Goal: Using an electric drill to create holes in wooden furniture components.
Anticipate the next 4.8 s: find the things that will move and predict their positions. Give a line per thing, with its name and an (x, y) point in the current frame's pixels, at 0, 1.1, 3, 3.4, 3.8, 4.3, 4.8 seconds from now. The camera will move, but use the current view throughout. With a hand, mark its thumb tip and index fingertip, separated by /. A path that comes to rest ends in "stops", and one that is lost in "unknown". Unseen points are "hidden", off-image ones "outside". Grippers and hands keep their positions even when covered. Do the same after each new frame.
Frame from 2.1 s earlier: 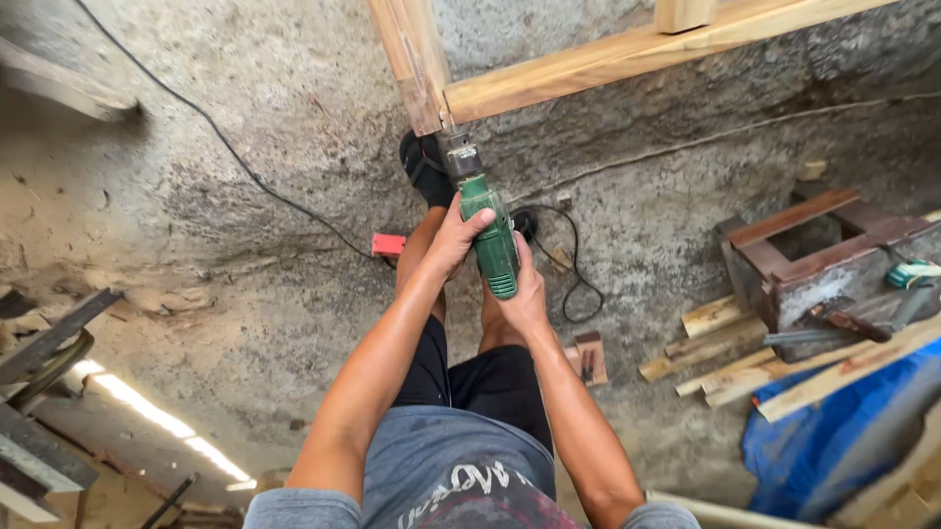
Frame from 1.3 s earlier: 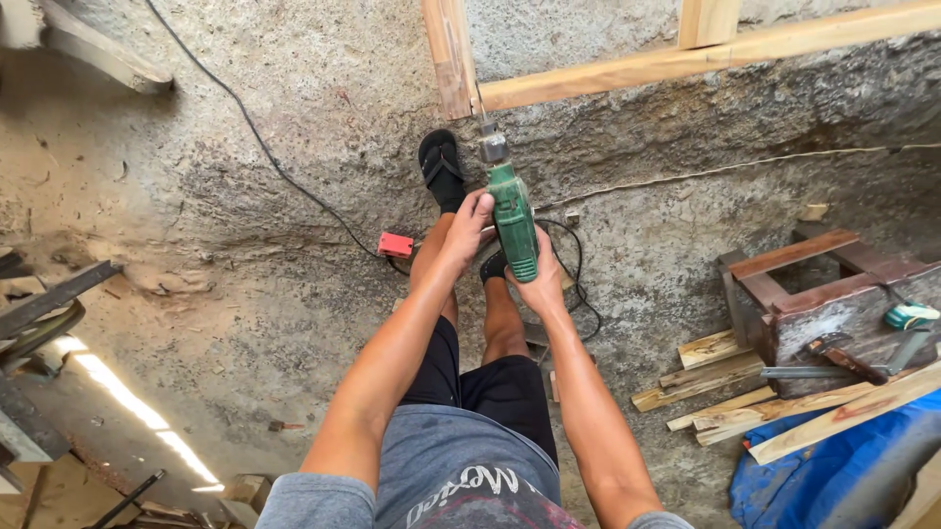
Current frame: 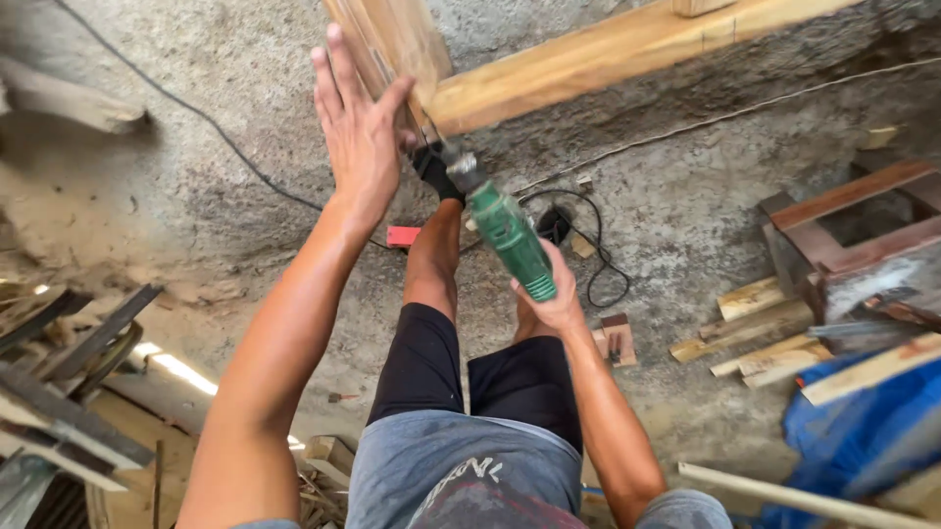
green electric drill: (503, 228) (582, 201) (602, 179) (562, 146) (551, 168) (553, 188) (544, 192)
left hand: (404, 140)/(413, 82) outside unknown
right hand: (512, 282)/(533, 240) (546, 257)/(562, 237) (539, 217)/(575, 179) (515, 201)/(532, 169) (516, 224)/(533, 187) (511, 237)/(534, 202) (491, 230)/(527, 186)

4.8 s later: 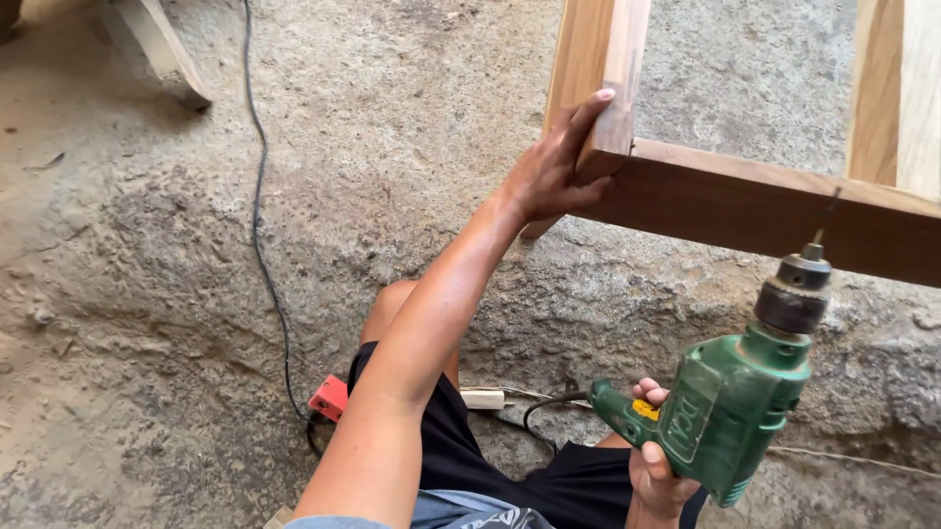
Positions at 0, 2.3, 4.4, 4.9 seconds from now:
green electric drill: (735, 397) hidden (618, 212) (566, 223)
left hand: (608, 187)/(606, 96) (594, 154)/(563, 96) unknown

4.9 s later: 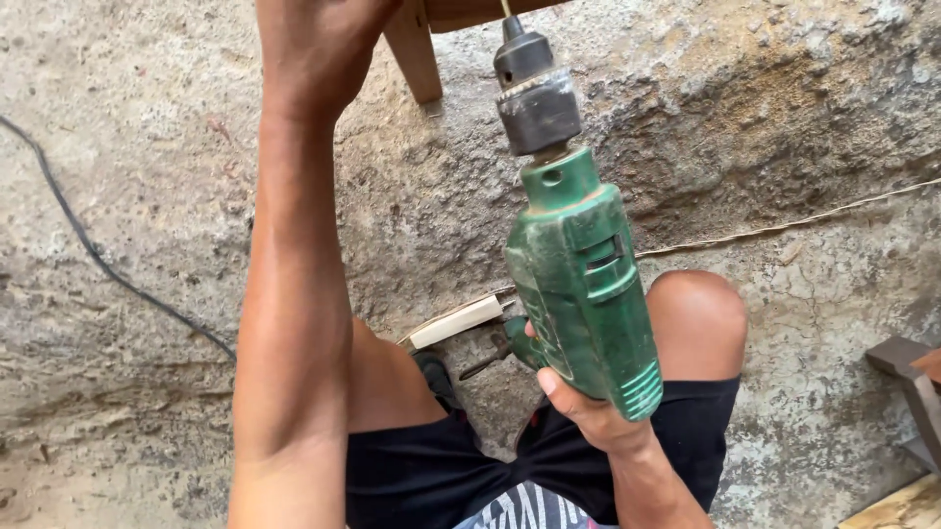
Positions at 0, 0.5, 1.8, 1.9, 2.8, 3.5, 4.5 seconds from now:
green electric drill: (576, 264) (617, 264) (470, 299) (426, 315) (561, 281) (592, 291) (611, 281)
right hand: (541, 373)/(556, 317) (556, 364)/(579, 300) (511, 405)/(527, 308) (488, 414)/(495, 319) (554, 365)/(601, 283) (564, 369)/(627, 298) (580, 371)/(657, 285)

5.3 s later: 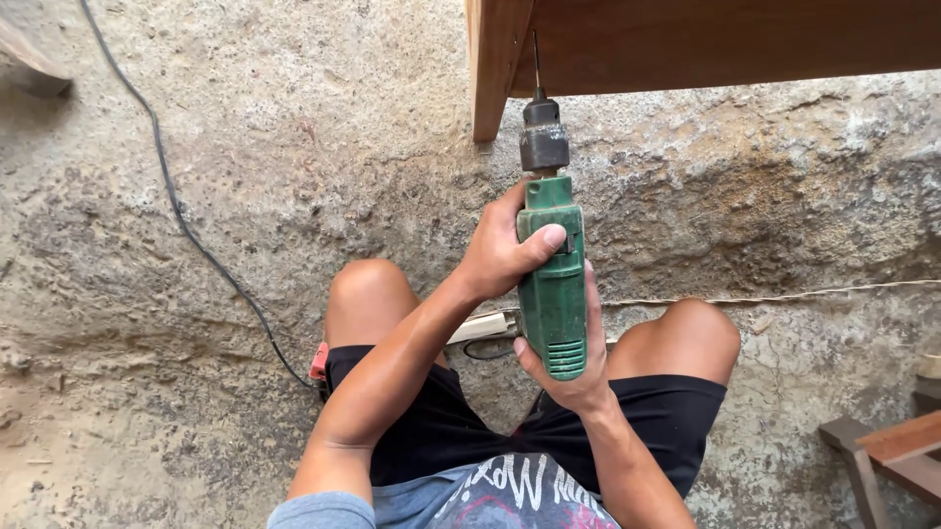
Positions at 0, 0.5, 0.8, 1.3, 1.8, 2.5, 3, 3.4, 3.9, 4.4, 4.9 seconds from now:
green electric drill: (551, 257) (550, 256) (548, 256) (548, 261) (549, 275) (547, 271) (545, 272) (542, 272) (548, 267) (545, 260) (523, 260)
left hand: (560, 233)/(560, 198) (557, 232)/(557, 200) (556, 231)/(559, 199) (553, 227)/(559, 208) (559, 241)/(561, 211) (557, 240)/(555, 214) (557, 243)/(555, 217) (554, 243)/(552, 214) (400, 66)/(410, 62) outside outside
right hand: (522, 342)/(589, 265) (519, 341)/(587, 264) (518, 340)/(584, 265) (502, 351)/(597, 289) (513, 350)/(581, 283) (514, 348)/(580, 283) (516, 351)/(579, 287) (512, 351)/(577, 285) (522, 349)/(584, 280) (515, 335)/(581, 262) (511, 310)/(552, 240)

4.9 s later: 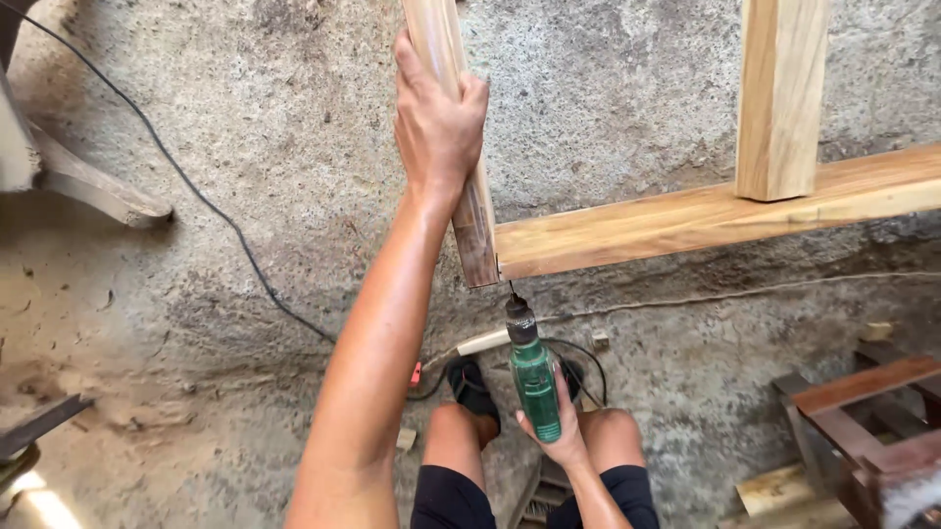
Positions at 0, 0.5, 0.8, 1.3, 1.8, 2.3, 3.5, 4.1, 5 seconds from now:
green electric drill: (532, 375) (533, 374) (528, 371) (540, 364) (545, 361) (565, 386) (568, 377) (568, 380) (568, 368)
left hand: (461, 75)/(392, 28) (469, 94)/(392, 32) (474, 93)/(400, 28) (467, 72)/(401, 32) (511, 28)/(494, 41) (479, 22)/outside (570, 366)/(562, 317) (567, 370)/(560, 322) (459, 113)/(419, 80)
right hand: (519, 413)/(556, 361) (519, 405)/(556, 357) (513, 399)/(549, 352) (530, 402)/(563, 350) (524, 412)/(572, 357) (537, 451)/(593, 394) (534, 426)/(594, 399) (534, 429)/(592, 398) (538, 423)/(592, 391)

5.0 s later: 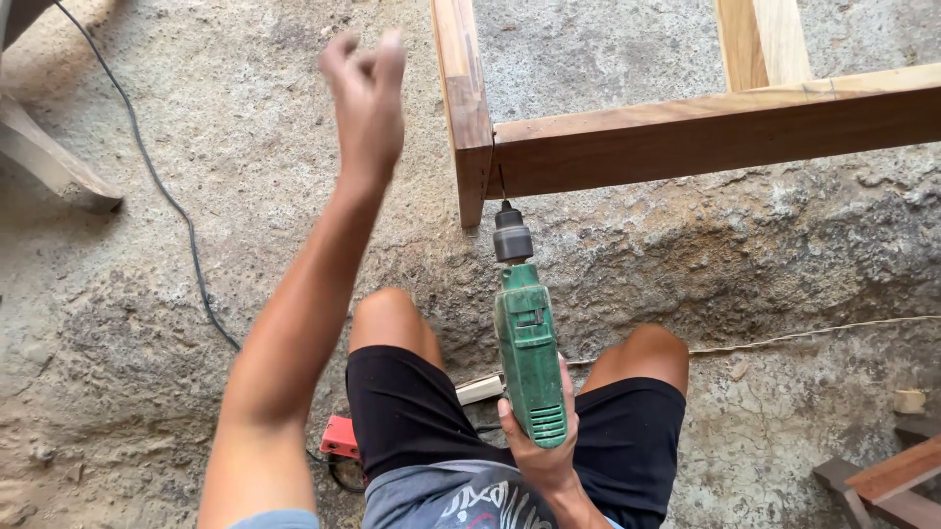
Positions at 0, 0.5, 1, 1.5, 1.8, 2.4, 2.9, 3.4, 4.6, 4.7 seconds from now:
left hand: (396, 47)/(353, 40) outside/(453, 6) outside/(453, 5) outside/(455, 7) outside/(451, 3) outside/(454, 4) outside/(451, 3) outside/(455, 2) outside/(462, 2) outside/(463, 4)
right hand: (504, 405)/(556, 355) (500, 395)/(557, 347) (502, 392)/(558, 343) (499, 393)/(557, 345) (496, 393)/(553, 344) (495, 392)/(553, 344) (496, 390)/(554, 342) (495, 388)/(552, 340) stops

